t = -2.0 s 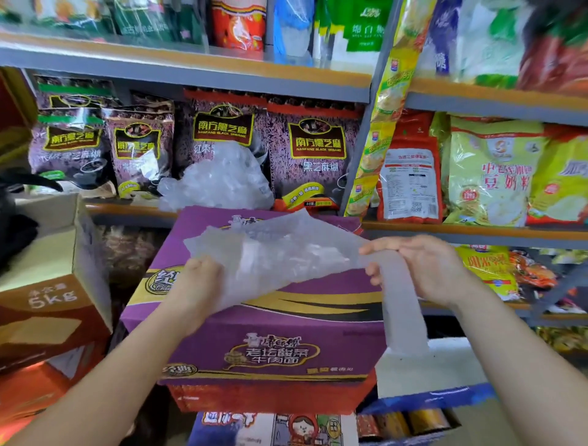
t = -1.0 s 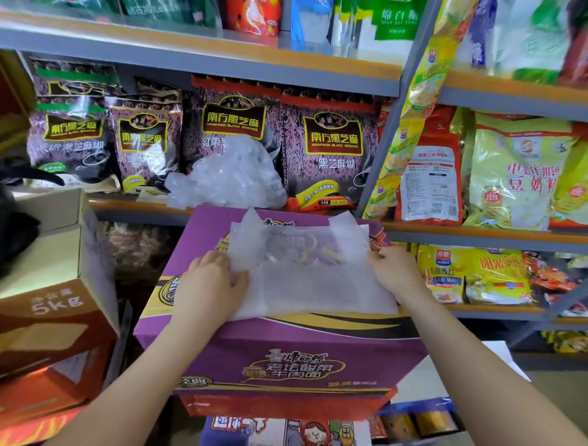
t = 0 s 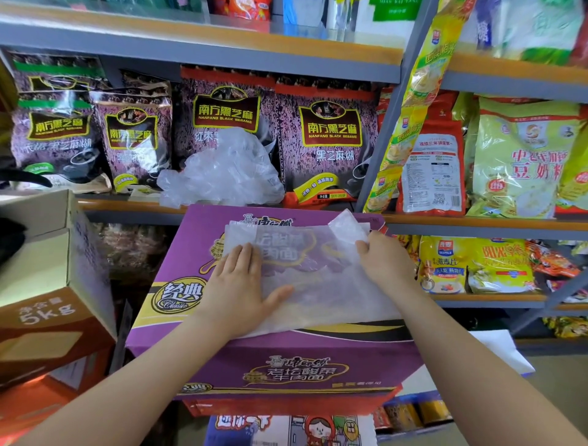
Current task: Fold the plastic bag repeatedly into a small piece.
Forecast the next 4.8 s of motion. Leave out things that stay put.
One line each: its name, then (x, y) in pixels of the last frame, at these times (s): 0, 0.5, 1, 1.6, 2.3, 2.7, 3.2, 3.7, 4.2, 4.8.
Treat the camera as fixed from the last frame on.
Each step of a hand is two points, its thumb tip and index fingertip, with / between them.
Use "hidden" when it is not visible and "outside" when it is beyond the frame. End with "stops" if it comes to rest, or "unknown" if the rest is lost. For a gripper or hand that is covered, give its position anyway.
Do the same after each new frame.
translucent white plastic bag: (308, 274) (307, 278) (313, 279) (319, 294) (299, 288) (297, 290) (306, 270) (298, 273) (305, 272) (306, 275)
left hand: (296, 276)/(255, 253) (297, 304)/(265, 240) (314, 295)/(295, 253) (360, 228)/(353, 234) (364, 247)/(351, 219) (357, 283)/(351, 231) (321, 292)/(295, 236) (301, 310)/(257, 242) (301, 326)/(258, 242) (264, 344)/(255, 317)
right hand: (362, 236)/(369, 242) (367, 249)/(381, 235) (353, 222)/(364, 239) (385, 241)/(396, 258) (369, 227)/(371, 234) (359, 223)/(373, 220) (326, 270)/(345, 238) (319, 271)/(338, 231) (327, 290)/(331, 248) (363, 325)/(362, 270)

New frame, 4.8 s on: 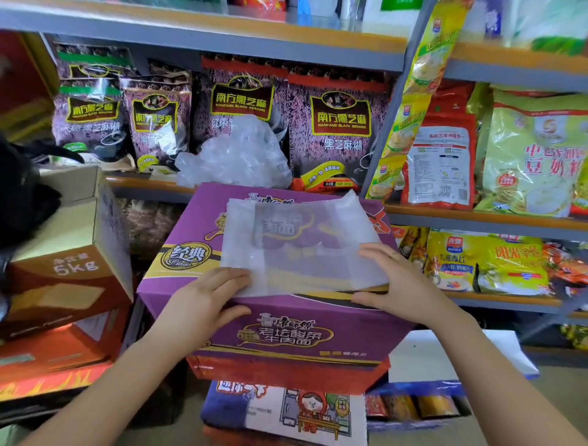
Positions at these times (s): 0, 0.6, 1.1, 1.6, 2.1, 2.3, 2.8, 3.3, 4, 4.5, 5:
translucent white plastic bag: (299, 246) (294, 272) (312, 254) (302, 265) (300, 265) (304, 267) (310, 261) (311, 265) (299, 263) (317, 264) (303, 259)
left hand: (255, 301)/(250, 281) (231, 314)/(229, 273) (274, 321)/(281, 250) (244, 242)/(254, 251) (272, 235)/(271, 212) (279, 228)/(272, 230) (300, 236)/(289, 226) (299, 277)/(303, 244) (294, 286)/(286, 230) (325, 275)/(317, 232) (309, 282)/(283, 222)
right hand: (348, 295)/(353, 247) (382, 290)/(369, 283) (339, 285)/(342, 292) (359, 214)/(340, 226) (329, 230)/(330, 234) (330, 231)/(335, 235) (338, 228)/(338, 230) (341, 228)/(341, 227) (314, 254)/(330, 225) (327, 253)/(331, 226) (324, 251)/(330, 222)

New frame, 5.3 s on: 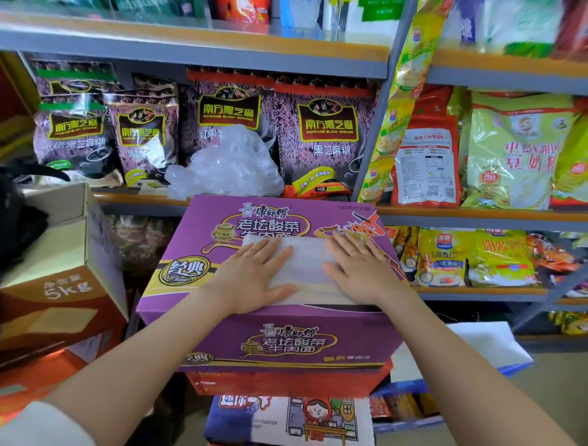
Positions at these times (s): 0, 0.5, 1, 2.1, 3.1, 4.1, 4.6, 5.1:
translucent white plastic bag: (308, 269) (292, 294) (294, 267) (286, 270) (287, 274) (284, 252) (414, 266) (521, 288)
left hand: (295, 287)/(293, 239) (289, 338)/(306, 307) (270, 274)/(279, 296) (278, 274)/(256, 256) (276, 314)/(281, 262) (261, 244)/(273, 253) (409, 270)/(405, 238) (471, 297)/(463, 287)
right hand: (326, 261)/(327, 234) (345, 283)/(350, 279) (318, 271)/(312, 275) (319, 243)/(328, 234) (297, 271)/(305, 238) (296, 298)/(298, 245) (440, 251)/(429, 248) (536, 288)/(525, 281)

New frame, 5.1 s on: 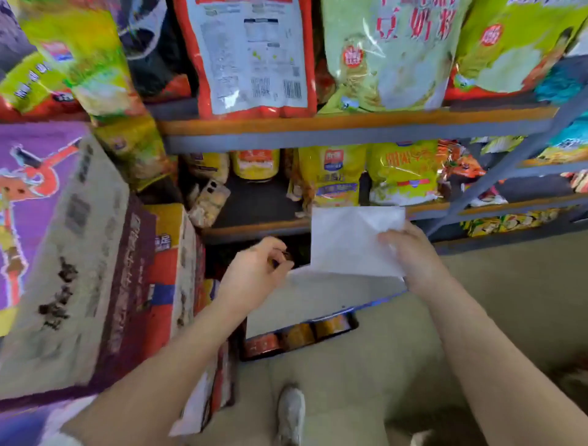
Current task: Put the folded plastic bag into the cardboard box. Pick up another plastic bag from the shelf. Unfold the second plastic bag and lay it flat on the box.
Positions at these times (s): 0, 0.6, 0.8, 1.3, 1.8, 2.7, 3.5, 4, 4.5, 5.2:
translucent white plastic bag: (356, 241) (306, 301) (307, 304) hidden hidden hidden hidden hidden hidden hidden
left hand: (290, 260)/(286, 245) (281, 273)/(278, 270) (281, 270)/(281, 267) (269, 244)/(269, 238) outside/(2, 68) outside outside unknown
right hand: (374, 240)/(364, 230) (314, 293)/(315, 295) (316, 288)/(320, 294) (308, 236)/(307, 242) (116, 92)/(108, 110) outside outside outside unknown

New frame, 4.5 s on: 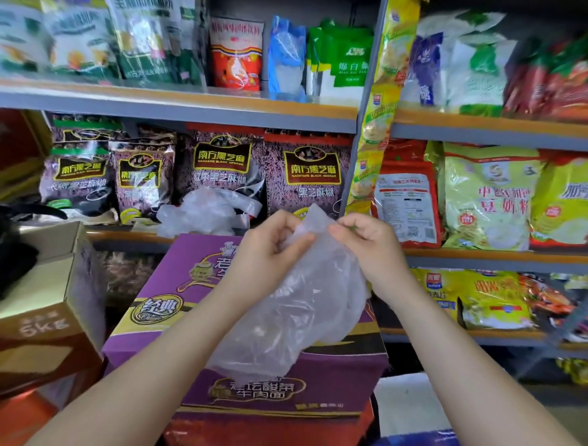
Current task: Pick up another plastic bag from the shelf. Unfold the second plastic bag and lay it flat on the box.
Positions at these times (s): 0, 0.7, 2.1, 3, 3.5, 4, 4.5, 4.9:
translucent white plastic bag: (299, 299) (246, 325) (201, 360) (198, 361) (197, 371) (229, 371) (232, 372) (209, 372)
left hand: (315, 232)/(303, 238) (216, 224)/(219, 239) (234, 267)/(216, 273) (175, 235)/(177, 268) (269, 315)/(258, 300) (254, 298)/(245, 307) (216, 306)/(198, 305) (214, 295)/(180, 296)
right hand: (326, 224)/(327, 233) (286, 238)/(288, 257) (285, 244)/(275, 252) (302, 312)/(298, 316) (297, 279)/(302, 289) (315, 282)/(317, 274) (297, 296)/(307, 298) (271, 303)/(280, 307)

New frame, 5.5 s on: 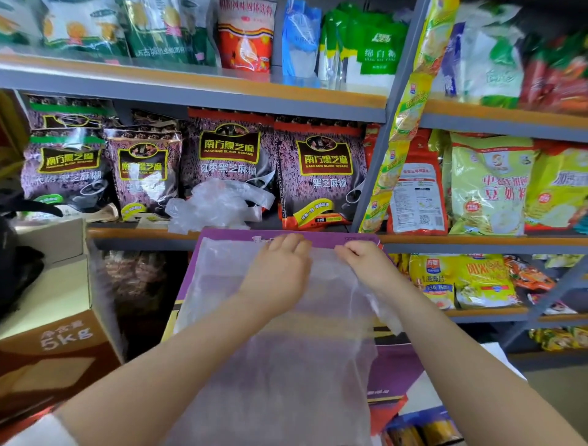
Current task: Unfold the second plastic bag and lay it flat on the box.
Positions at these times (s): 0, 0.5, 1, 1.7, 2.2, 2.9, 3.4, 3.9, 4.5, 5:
translucent white plastic bag: (285, 340) (277, 346) (270, 350) (301, 275) (284, 255) (291, 257) (318, 262) (319, 266) (305, 258) (308, 286)
left hand: (308, 256)/(307, 239) (341, 288)/(323, 258) (346, 290)/(320, 255) (289, 206)/(276, 197) (318, 284)/(309, 256) (316, 301)/(313, 270) (282, 320)/(309, 291) (291, 292)/(296, 282) (215, 291)/(245, 278) (302, 360)/(325, 335)
right hand: (334, 246)/(349, 263) (399, 303)/(413, 306) (363, 281)/(362, 260) (336, 210)/(343, 182) (327, 264)/(324, 267) (371, 280)/(367, 257) (442, 278)/(426, 279) (333, 329)/(331, 302) (397, 300)/(375, 279) (336, 325)/(344, 335)

